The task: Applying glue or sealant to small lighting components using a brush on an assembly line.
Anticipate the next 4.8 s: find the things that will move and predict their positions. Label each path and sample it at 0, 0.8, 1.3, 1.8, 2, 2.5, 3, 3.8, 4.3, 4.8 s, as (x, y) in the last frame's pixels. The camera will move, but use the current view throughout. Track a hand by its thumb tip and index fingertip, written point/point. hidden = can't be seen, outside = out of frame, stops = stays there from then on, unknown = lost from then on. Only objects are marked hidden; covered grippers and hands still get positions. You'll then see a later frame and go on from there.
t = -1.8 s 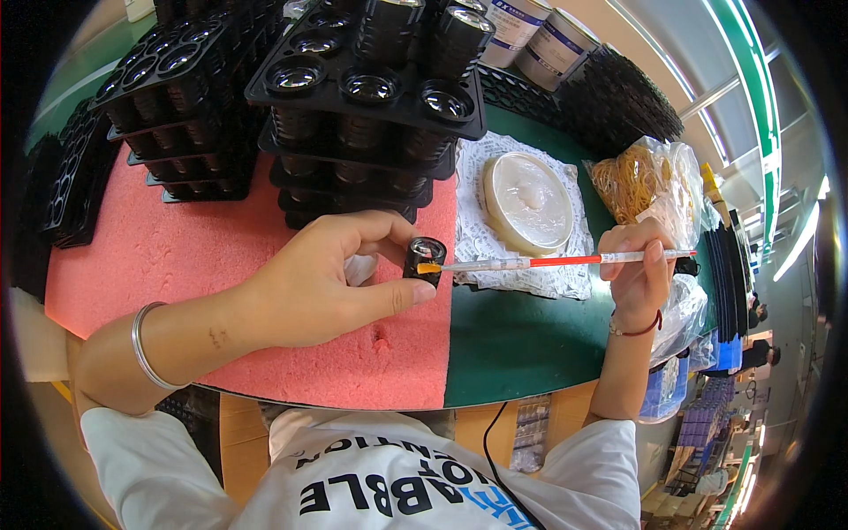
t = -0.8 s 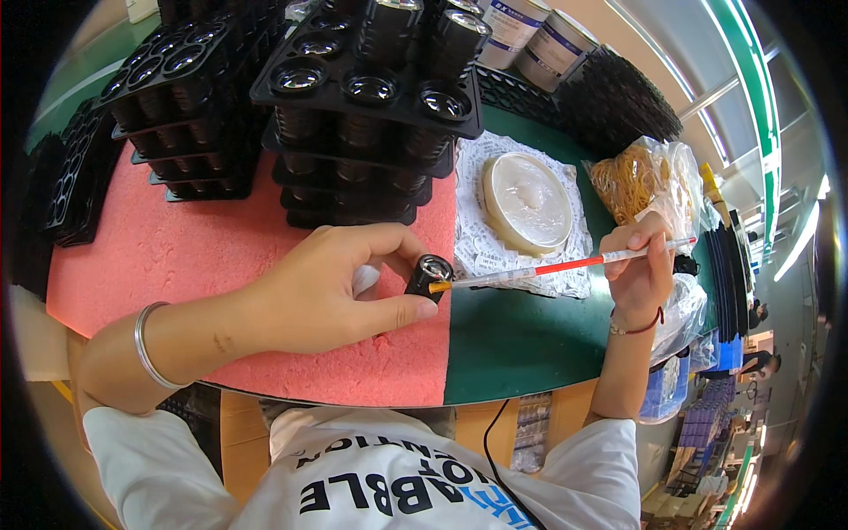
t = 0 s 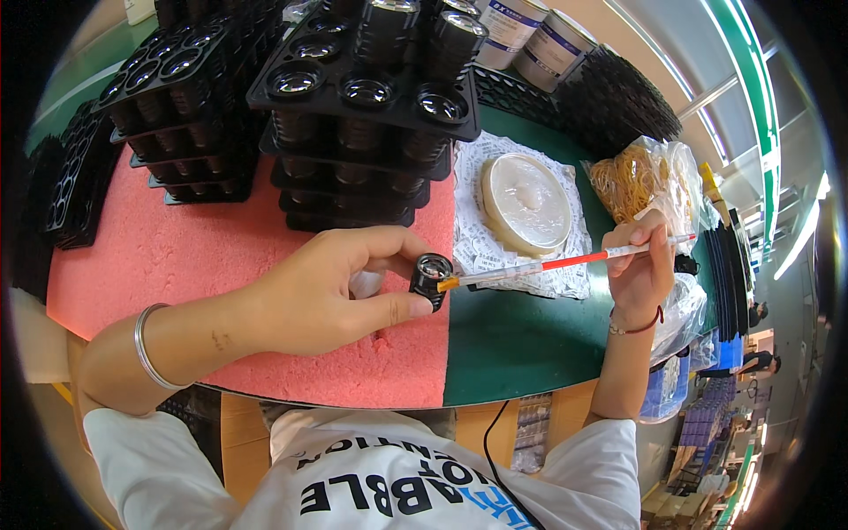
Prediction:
red-handled glue brush: (568, 262) (585, 258) (589, 255) (584, 246) (582, 240) (581, 242) (576, 244) (619, 216) (664, 268) (637, 248)
black cylindrical lens housing: (431, 280) (429, 278) (434, 302) outside outside outside (213, 7) hidden hidden hidden
black cylindrical lens housing: (386, 30) (386, 30) (386, 30) (386, 30) (386, 30) (386, 30) (386, 30) (347, 31) (404, 295) (399, 297)
left hand: (421, 311)/(431, 275) (428, 304)/(433, 272) (427, 345)/(421, 292) (304, 45)/outside outside (196, 7)/(167, 13) (219, 18)/(177, 23) (372, 44)/(328, 17) (398, 306)/(423, 279) (387, 308)/(416, 269)
right hand: (667, 223)/(638, 242) (677, 222)/(654, 242) (676, 218)/(655, 236) (668, 214)/(646, 232) (668, 210)/(645, 227) (665, 212)/(645, 229) (660, 211)/(638, 229) (686, 213)/(655, 219) (709, 266)/(668, 265) (695, 234)/(654, 252)

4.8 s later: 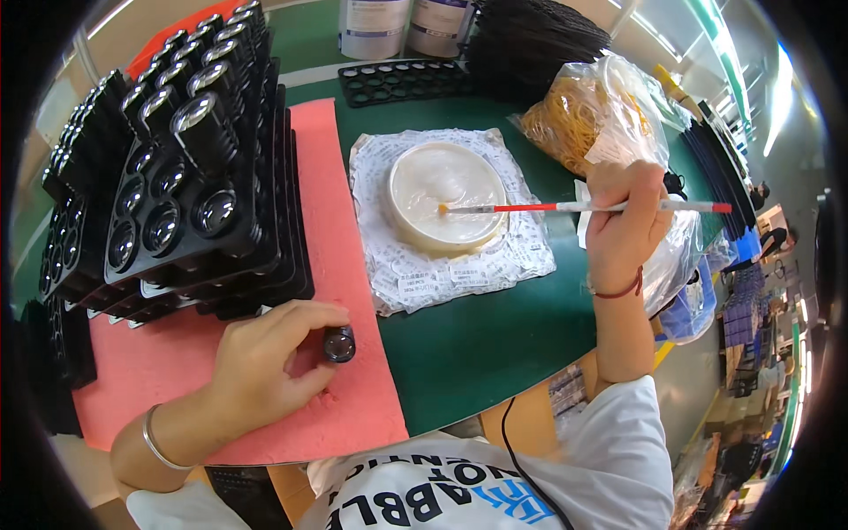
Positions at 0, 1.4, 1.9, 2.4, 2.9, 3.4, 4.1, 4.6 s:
red-handled glue brush: (583, 207) (513, 245) (509, 223) (527, 245) (530, 251) (547, 251) (529, 242) (523, 248)
black cylindrical lens housing: (339, 344) (347, 319) stops
left hand: (328, 361)/(335, 320) (351, 360)/(342, 327) (347, 355)/(344, 321) (350, 358)/(346, 327) stops
right hand: (653, 166)/(607, 204) (618, 160)/(580, 206) (617, 156)/(579, 196) (621, 150)/(594, 196) (625, 152)/(597, 197) (627, 145)/(603, 191) (618, 158)/(596, 193) (610, 166)/(588, 196)

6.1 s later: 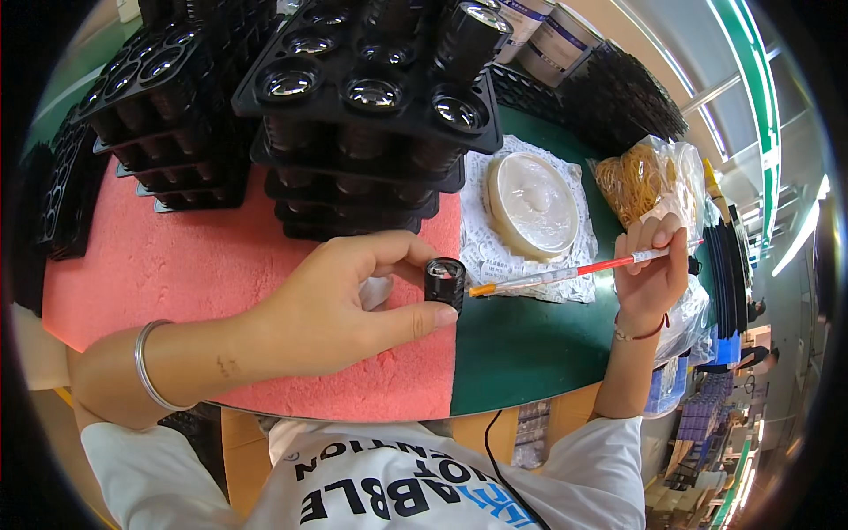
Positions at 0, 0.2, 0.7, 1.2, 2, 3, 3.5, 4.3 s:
left hand: (442, 319)/(439, 288) (445, 321)/(438, 287) (439, 312)/(438, 284) (432, 311)/(444, 282) (433, 316)/(445, 287) (443, 327)/(442, 290) (448, 334)/(441, 297) (447, 338)/(434, 301)

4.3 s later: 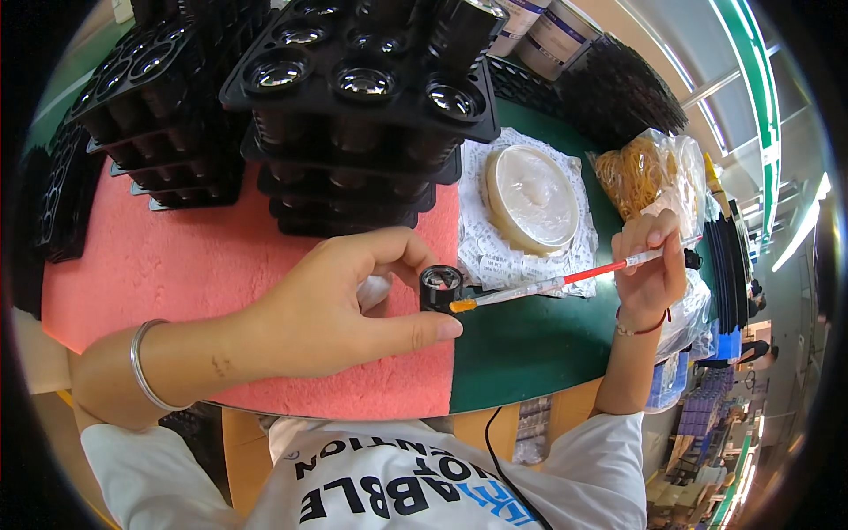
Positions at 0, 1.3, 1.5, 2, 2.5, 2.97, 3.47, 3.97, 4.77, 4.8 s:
red-handled glue brush: (586, 274) (575, 275) (576, 270) (579, 261) (610, 255) (597, 266) (587, 265) (584, 275) (585, 284) (585, 286)
left hand: (446, 335)/(433, 296) (445, 330)/(430, 294) (442, 327)/(431, 291) (433, 316)/(438, 281) (428, 321)/(445, 282) (441, 325)/(438, 285) (444, 332)/(435, 296) stops
right hand: (680, 235)/(655, 244) (680, 235)/(650, 251) (680, 233)/(649, 247) (675, 221)/(647, 237) (685, 211)/(666, 229) (685, 219)/(665, 238) (680, 221)/(658, 240) (679, 222)/(656, 242) (681, 230)/(653, 246) (681, 232)/(653, 247)

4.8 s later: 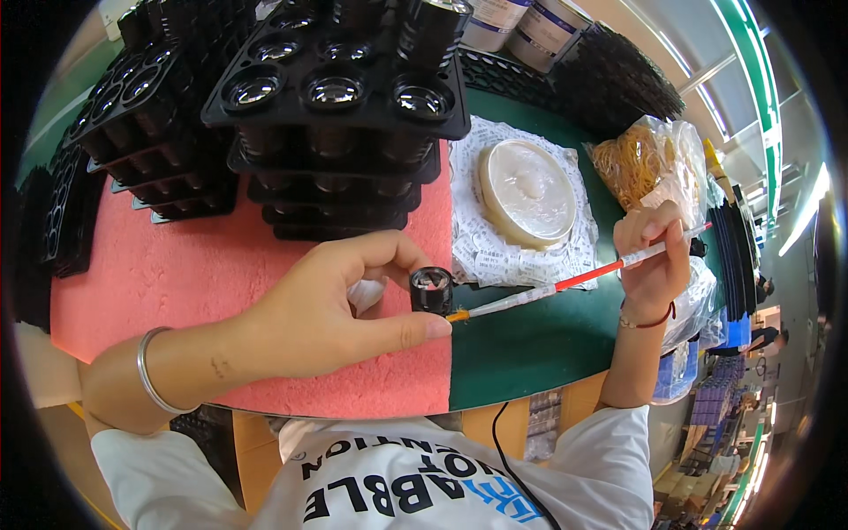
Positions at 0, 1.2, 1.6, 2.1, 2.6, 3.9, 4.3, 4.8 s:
red-handled glue brush: (582, 278) (579, 277) (582, 292) (608, 308) (612, 310) (583, 263) stops

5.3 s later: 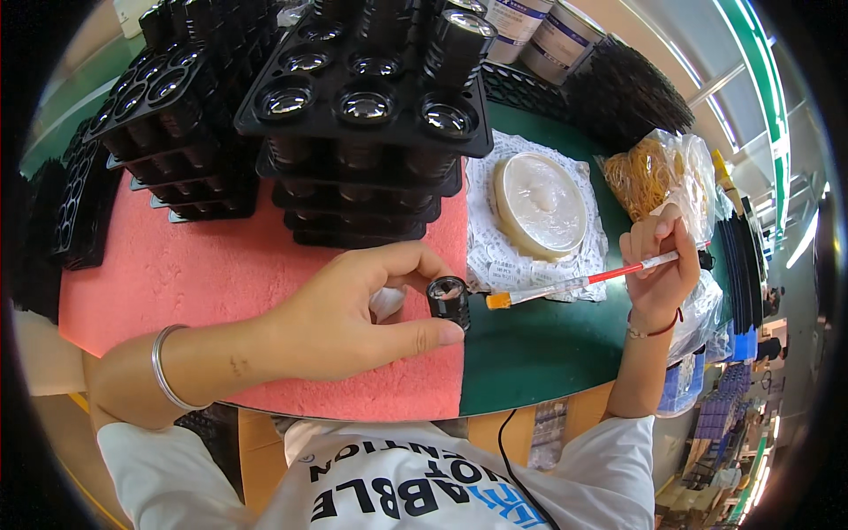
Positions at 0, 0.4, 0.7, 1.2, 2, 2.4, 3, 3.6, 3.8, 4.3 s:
red-handled glue brush: (606, 276) (610, 283) (608, 273) (596, 265) (597, 268) (589, 272) (601, 257) (633, 243) (634, 238) (626, 250)
black cylindrical lens housing: (449, 302) (452, 304) (462, 347) (138, 14) (169, 35) hidden hidden hidden hidden hidden
black cylindrical lens housing: hidden outside outside outside outside outside outside (430, 338) (428, 328) (422, 317)
left hand: (447, 340)/(443, 302) (452, 341)/(449, 304) (454, 380)/(459, 327) (153, 24)/(139, 20) (172, 45)/(148, 56) (169, 2)/outside (314, 12)/(273, 9) (397, 331)/(420, 305) (407, 337)/(425, 308) (399, 337)/(430, 295)
right hand: (683, 217)/(663, 233) (685, 222)/(666, 237) (684, 217)/(667, 233) (676, 215)/(659, 233) (678, 215)/(655, 235) (673, 217)/(647, 238) (677, 215)/(647, 231) (726, 252)/(680, 252) (732, 260)/(684, 257) (694, 266)/(648, 262)

